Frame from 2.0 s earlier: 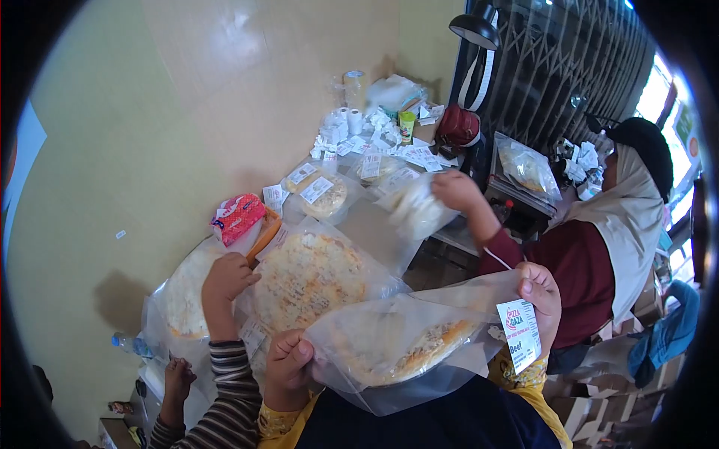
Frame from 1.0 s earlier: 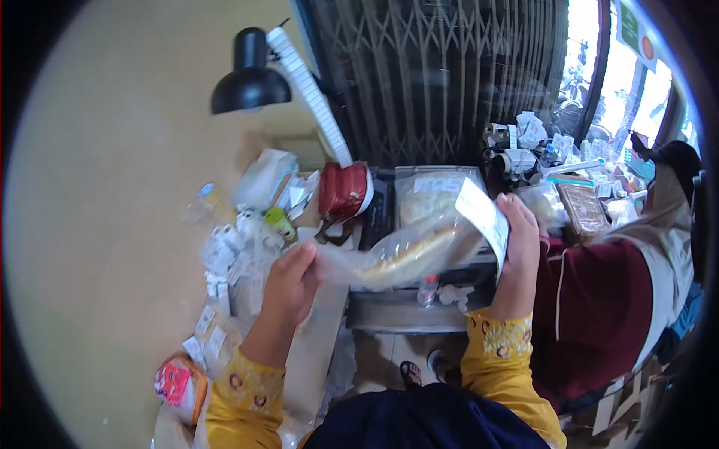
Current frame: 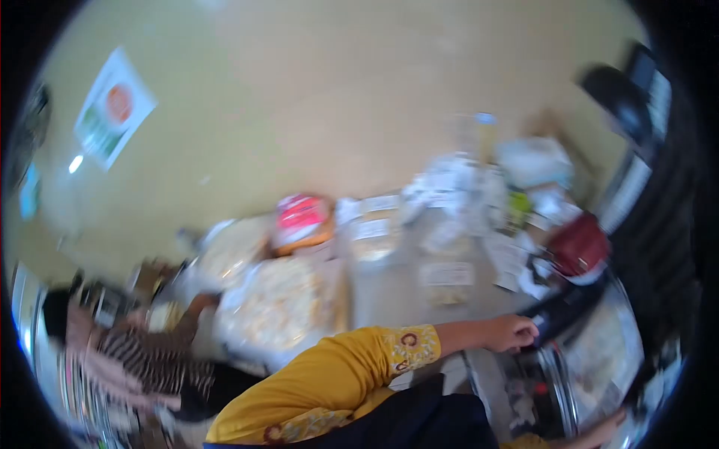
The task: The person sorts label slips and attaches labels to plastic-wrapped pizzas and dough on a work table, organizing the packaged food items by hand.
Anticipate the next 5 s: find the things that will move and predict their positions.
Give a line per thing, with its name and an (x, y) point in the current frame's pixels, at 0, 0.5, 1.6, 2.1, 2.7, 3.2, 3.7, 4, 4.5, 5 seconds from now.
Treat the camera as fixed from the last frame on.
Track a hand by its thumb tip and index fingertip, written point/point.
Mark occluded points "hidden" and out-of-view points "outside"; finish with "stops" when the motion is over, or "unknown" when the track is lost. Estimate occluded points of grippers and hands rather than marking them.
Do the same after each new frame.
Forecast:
bagged pizza with orange edge: (234, 249) (234, 249) (241, 274) (278, 299) (279, 290) stops
white Beef label slip: (506, 377) (330, 290) (247, 281) (292, 329) (197, 285) (201, 273) (215, 254) (232, 247) (213, 243) (228, 241)
left hand: (527, 340)/(531, 334) (218, 280)/(216, 269) (194, 290)/(197, 289) (228, 338)/(235, 343) (210, 284)/(211, 277) (197, 265)/(197, 251) (193, 257)/(194, 244) (197, 265)/(198, 254) (201, 275)/(205, 268) (209, 271)/(212, 276)
right hand: (617, 415)/(628, 407) (349, 297)/(348, 287) (248, 266)/(250, 266) (311, 324)/(316, 331) (213, 290)/(215, 281) (216, 279)/(216, 272) (224, 255)/(228, 249) (230, 244)/(241, 236) (221, 277)/(225, 274) (254, 252)/(260, 257)

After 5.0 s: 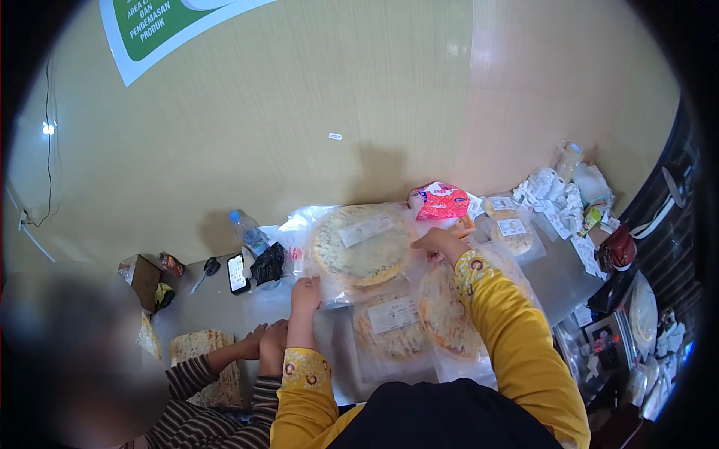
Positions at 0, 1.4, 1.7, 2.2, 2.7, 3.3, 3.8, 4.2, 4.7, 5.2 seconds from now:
bagged pizza with pale greenish topping: (361, 245) (624, 296) (670, 300) (646, 312) (644, 305) stops
white Beef label slip: (366, 230) hidden hidden hidden hidden (668, 286) hidden hidden hidden hidden
left hand: (314, 276)/(313, 284) (628, 253)/(628, 259) (675, 269)/(674, 274) (641, 307)/(638, 307) (618, 322)/(615, 317) (564, 358)/(555, 346) (597, 297)/(586, 292) (592, 292)/(576, 289) (592, 287)/(574, 302) (586, 304)/(568, 315)
right hand: (413, 246)/(426, 254) (663, 312)/(659, 311) unknown

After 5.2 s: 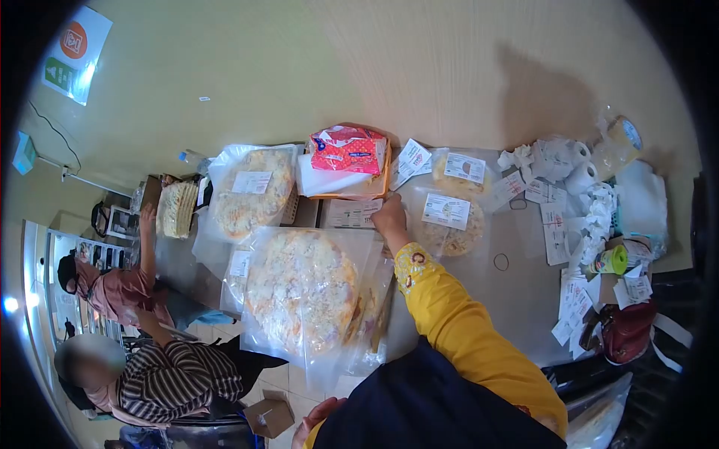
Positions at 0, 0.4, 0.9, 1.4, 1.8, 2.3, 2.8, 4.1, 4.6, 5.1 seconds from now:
white pizza label slip with red logo: (353, 213) (385, 212) (359, 213) (356, 210) (400, 210) (457, 341) (433, 339) (428, 388) (367, 431) (357, 431)
long white sticker strip: hidden hidden hidden hidden hidden (608, 286) (595, 248) (414, 441) outside outside
left hand: (315, 416)/(343, 397) (281, 424)/(312, 396) (311, 437)/(337, 401) unknown
right hand: (378, 212)/(390, 198) (401, 216)/(406, 210) (383, 210)/(387, 204) (385, 212)/(383, 215) (418, 213)/(416, 210) (483, 322)/(482, 315) (586, 255)/(594, 251) (435, 403)/(441, 380) (370, 429)/(364, 426) (358, 440)/(353, 438)

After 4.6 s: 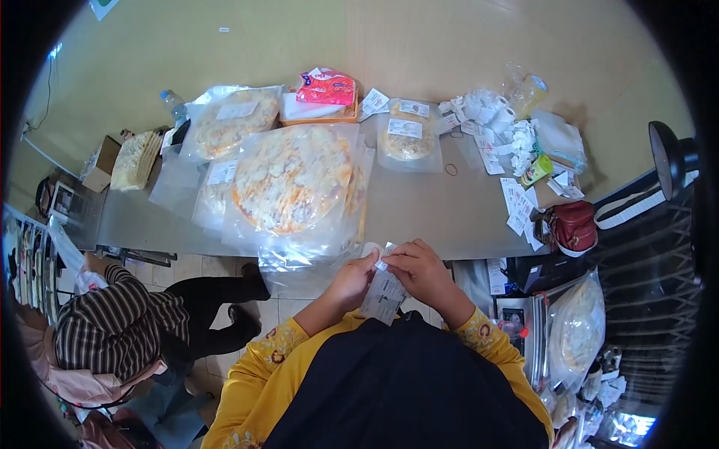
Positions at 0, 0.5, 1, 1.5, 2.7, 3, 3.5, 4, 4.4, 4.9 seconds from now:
bagged pizza with orange edge: (292, 180) (292, 180) (292, 180) (292, 180) (292, 180) (292, 180) (292, 180) (292, 180) (292, 180) (277, 178)
white pizza label slip with red logo: (383, 299) (365, 315) (384, 296) (421, 206) (434, 241) (438, 197) (355, 142) (310, 222) (273, 281) (265, 174)
long white sticker strip: (380, 260) (364, 277) (386, 263) (410, 232) (454, 249) (496, 166) (486, 148) stops
left hand: (373, 245)/(392, 266) (370, 273)/(379, 290) (391, 251)/(396, 275) (395, 206)/(416, 214) (424, 228)/(431, 238) (426, 223)/(443, 197) (353, 178)/(351, 138) (236, 249)/(233, 211) (235, 234)/(240, 219) (219, 207)/(228, 192)
right hand: (394, 269)/(389, 262) (383, 295)/(379, 288) (404, 274)/(405, 271) (416, 241)/(419, 242) (448, 226)/(452, 225) (510, 154)/(517, 153) (414, 154)/(415, 145) (334, 233)/(337, 215) (294, 286)/(290, 280) (273, 195)/(288, 177)

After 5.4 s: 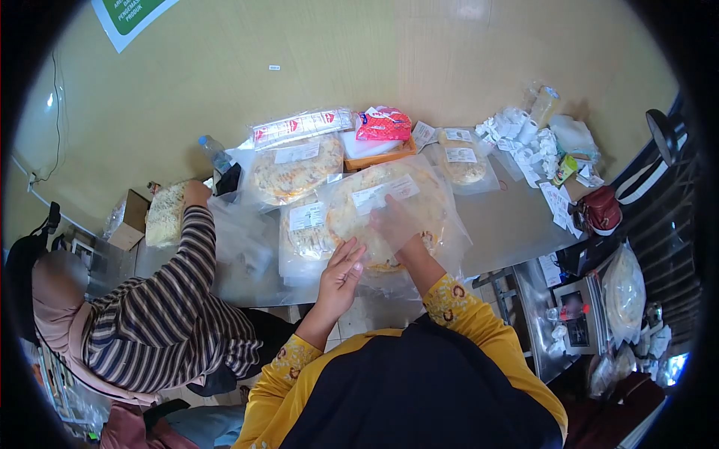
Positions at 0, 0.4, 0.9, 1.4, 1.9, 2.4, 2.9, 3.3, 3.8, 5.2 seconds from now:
bagged pizza with orange edge: (385, 216) (388, 217) (393, 217) (387, 185) (429, 204) (545, 216) (515, 234) stops
white pizza label slip with red logo: (385, 194) (386, 197) (391, 195) hidden hidden hidden (520, 221) stops
long white sticker strip: (521, 160) (521, 160) (521, 160) (521, 160) (521, 160) (521, 160) (521, 160) (522, 168) (521, 170) (455, 305)
left hand: (361, 265)/(365, 249) (357, 291)/(357, 276) (343, 258)/(352, 266) (304, 192)/(313, 194) (341, 219)/(355, 214) (509, 205)/(514, 207) (498, 274)/(496, 281) (503, 267)/(500, 274) (514, 239)/(507, 231) (437, 305)/(437, 306)
right hand: (374, 220)/(386, 198) (452, 266)/(447, 259) (459, 225)/(461, 231) (468, 177)/(462, 179) (516, 213)/(504, 208) (604, 209)/(600, 202) (560, 253)/(559, 246) (525, 183)/(527, 173) (541, 173)/(539, 171) (471, 305)/(472, 298)

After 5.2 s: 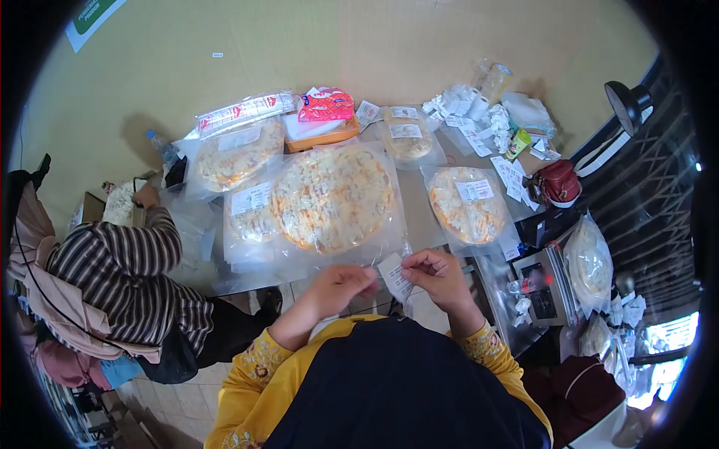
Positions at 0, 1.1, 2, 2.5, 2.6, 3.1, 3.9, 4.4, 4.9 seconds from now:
long white sticker strip: (394, 276) (355, 295) (402, 279) (488, 163) (485, 144) (479, 119) (480, 123) (480, 121) (494, 106)
white printed label slip: (337, 150) (337, 150) (337, 150) (337, 150) (337, 150) (339, 150) (334, 153) (334, 153) (385, 114)
left hand: (368, 274)/(371, 276) (350, 283)/(359, 286) (380, 266)/(387, 274) (465, 143)/(468, 154) (445, 124)/(445, 133) (330, 156)/(318, 157) (317, 151)/(311, 155) (310, 149)/(303, 152) (382, 107)/(380, 104)
right hand: (405, 273)/(406, 265) (366, 298)/(363, 293) (413, 279)/(414, 269) (486, 169)/(501, 147) (495, 150)/(506, 129) (483, 132)/(485, 113) (490, 142)/(491, 127) (498, 143)/(502, 126) (460, 127)/(474, 97)

